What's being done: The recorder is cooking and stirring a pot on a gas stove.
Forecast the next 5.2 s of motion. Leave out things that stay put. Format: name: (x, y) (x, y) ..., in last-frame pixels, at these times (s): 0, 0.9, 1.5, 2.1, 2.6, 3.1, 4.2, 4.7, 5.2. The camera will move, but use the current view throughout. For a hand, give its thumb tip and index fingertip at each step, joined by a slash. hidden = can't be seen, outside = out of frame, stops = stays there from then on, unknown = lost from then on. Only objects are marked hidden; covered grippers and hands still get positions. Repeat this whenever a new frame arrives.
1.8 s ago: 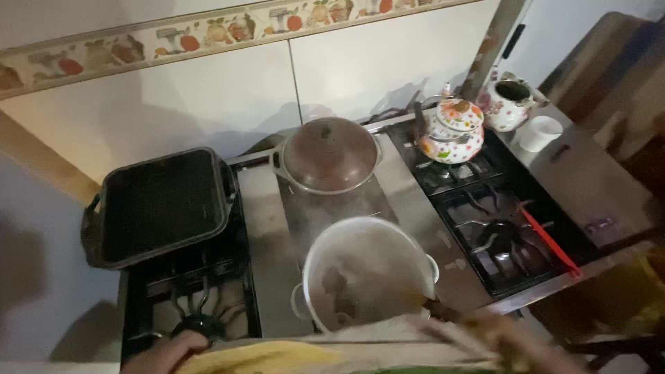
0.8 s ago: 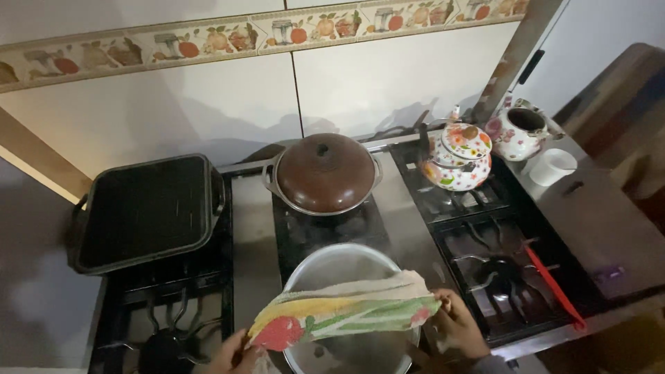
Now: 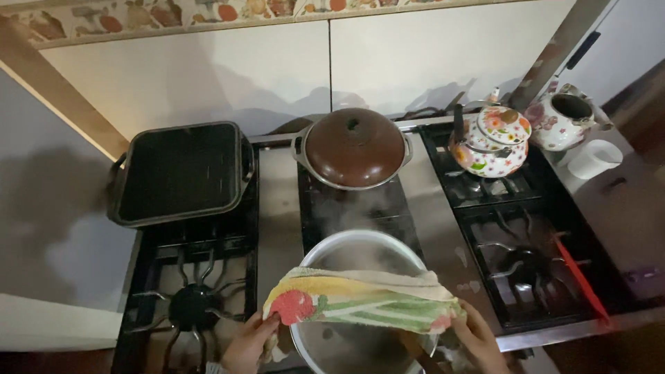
colorful printed kitchen towel: (362, 300) (175, 361) (107, 337) (88, 350) outside outside (355, 127) (344, 133) (355, 146)
white enamel pot: (362, 306) (183, 373) (136, 336) (142, 312) stops
dark two-handled pot: (352, 161) (352, 161) (352, 161) (352, 161) (352, 161) (352, 161) (352, 161) (346, 169) (349, 177)
brown pot lid with knob: (354, 148) (354, 148) (354, 148) (354, 148) (354, 148) (354, 148) (354, 148) (345, 162) (348, 172)
left hand: (275, 315)/(281, 317) (109, 364)/(125, 364) (85, 347)/(101, 345) (54, 363)/(68, 358) outside/(15, 366) outside (245, 153)/(245, 138) (273, 156)/(276, 156) (286, 173)/(280, 170)
right hand: (459, 317)/(453, 302) outside/(312, 337) (250, 306)/(243, 302) (251, 307)/(261, 290) (376, 335)/(387, 311) outside (434, 138)/(435, 134) (409, 144)/(398, 155) (413, 151)/(403, 160)

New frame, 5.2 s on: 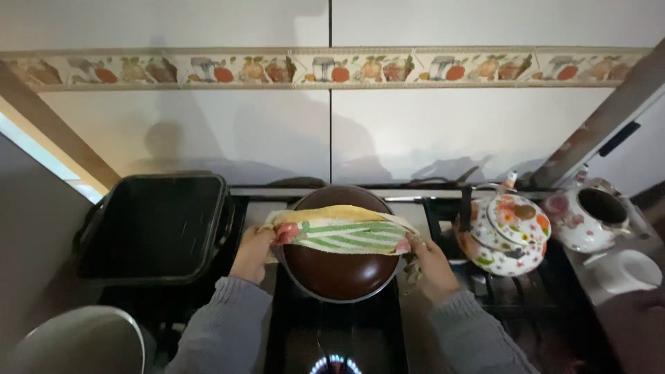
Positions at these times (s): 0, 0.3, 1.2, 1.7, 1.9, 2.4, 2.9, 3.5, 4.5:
colorful printed kitchen towel: (343, 231) (345, 281) (323, 363) outside outside outside outside stops
dark two-handled pot: (340, 250) (346, 302) outside outside stops
brown pot lid with knob: (340, 244) (346, 295) outside outside outside outside outside outside (384, 345)
left hand: (273, 235)/(270, 227) (261, 285)/(262, 275) outside/(234, 373) outside outside outside outside outside outside
right hand: (414, 236)/(403, 241) (433, 281)/(417, 280) (412, 353)/(413, 348) outside outside outside outside outside/(314, 365) (375, 340)/(411, 308)

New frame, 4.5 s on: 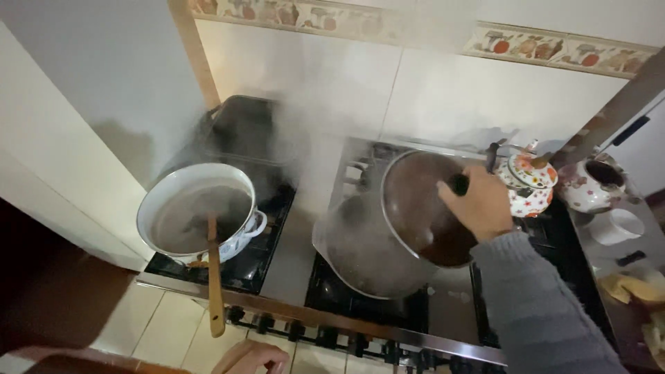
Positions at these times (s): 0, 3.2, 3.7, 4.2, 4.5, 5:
long wooden spoon: (214, 272) (214, 272) (218, 222) (254, 215) (248, 205) (280, 223)
brown pot lid with knob: (436, 208) (378, 216) stops
right hand: (440, 185)/(464, 170) (261, 307)/(264, 276) (201, 231)/(211, 216) (257, 209)/(259, 204) (216, 195)/(223, 192) (274, 215)/(271, 219)

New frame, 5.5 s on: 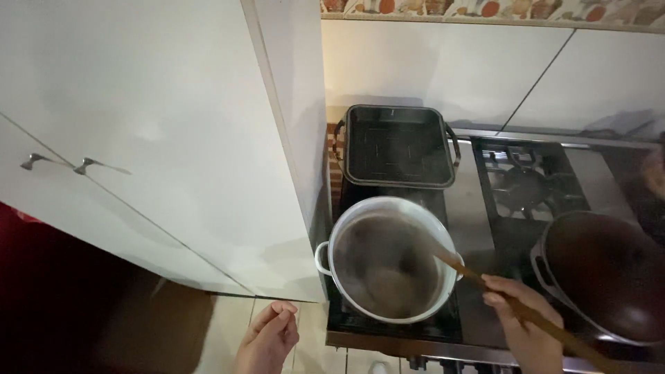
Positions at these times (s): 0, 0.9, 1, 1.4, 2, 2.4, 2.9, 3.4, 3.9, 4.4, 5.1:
long wooden spoon: (514, 304) (499, 302) (508, 304) (550, 290) (516, 295) (554, 270) (544, 282) (544, 292) (529, 286) (530, 261) (563, 270)
left hand: (286, 311)/(292, 312) (316, 333)/(321, 333) (323, 341)/(328, 341) (319, 331)/(323, 331) (307, 316)/(312, 316) (306, 314)/(312, 314) (305, 318)/(310, 318) (301, 321)/(305, 321) stops
right hand: (494, 293)/(493, 284) (449, 281)/(446, 270) (452, 274)/(452, 263) (496, 271)/(497, 274) (513, 278)/(497, 285) (626, 278)/(594, 278) (530, 270)/(517, 267) (522, 275)/(511, 281) (508, 272)/(497, 275) (496, 248)/(487, 248) (532, 261)/(526, 263)

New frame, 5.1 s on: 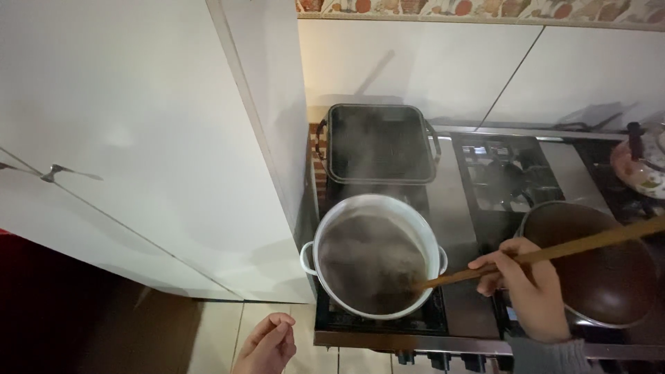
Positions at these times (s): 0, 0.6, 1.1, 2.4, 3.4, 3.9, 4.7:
long wooden spoon: (530, 258) (523, 254) (519, 257) (493, 258) (489, 263) (496, 266) (500, 275)
right hand: (502, 250)/(496, 253) (488, 242)/(477, 240) (495, 249)/(483, 251) (478, 252)/(462, 256) (472, 254)/(453, 261) (481, 256)/(463, 260) (470, 256)/(457, 257)

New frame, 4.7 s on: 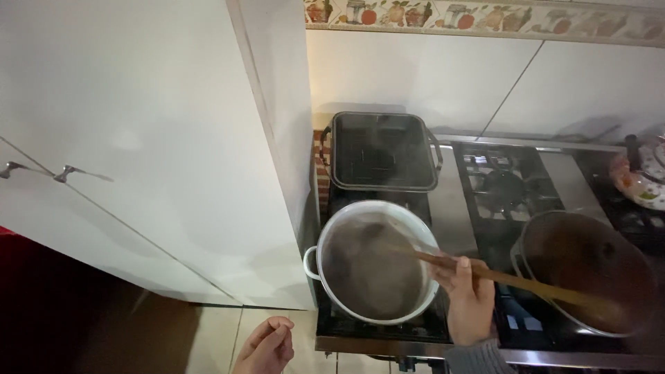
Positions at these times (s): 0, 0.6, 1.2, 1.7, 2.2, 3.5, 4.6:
long wooden spoon: (497, 277) (520, 261) (520, 275) (527, 277) (538, 280) (536, 275) (529, 266)
right hand: (467, 259)/(454, 260) (492, 262)/(480, 266) (497, 260)/(487, 257) (507, 266)/(496, 266) (517, 269)/(510, 269) (508, 261)/(505, 263) (506, 256)/(497, 262)

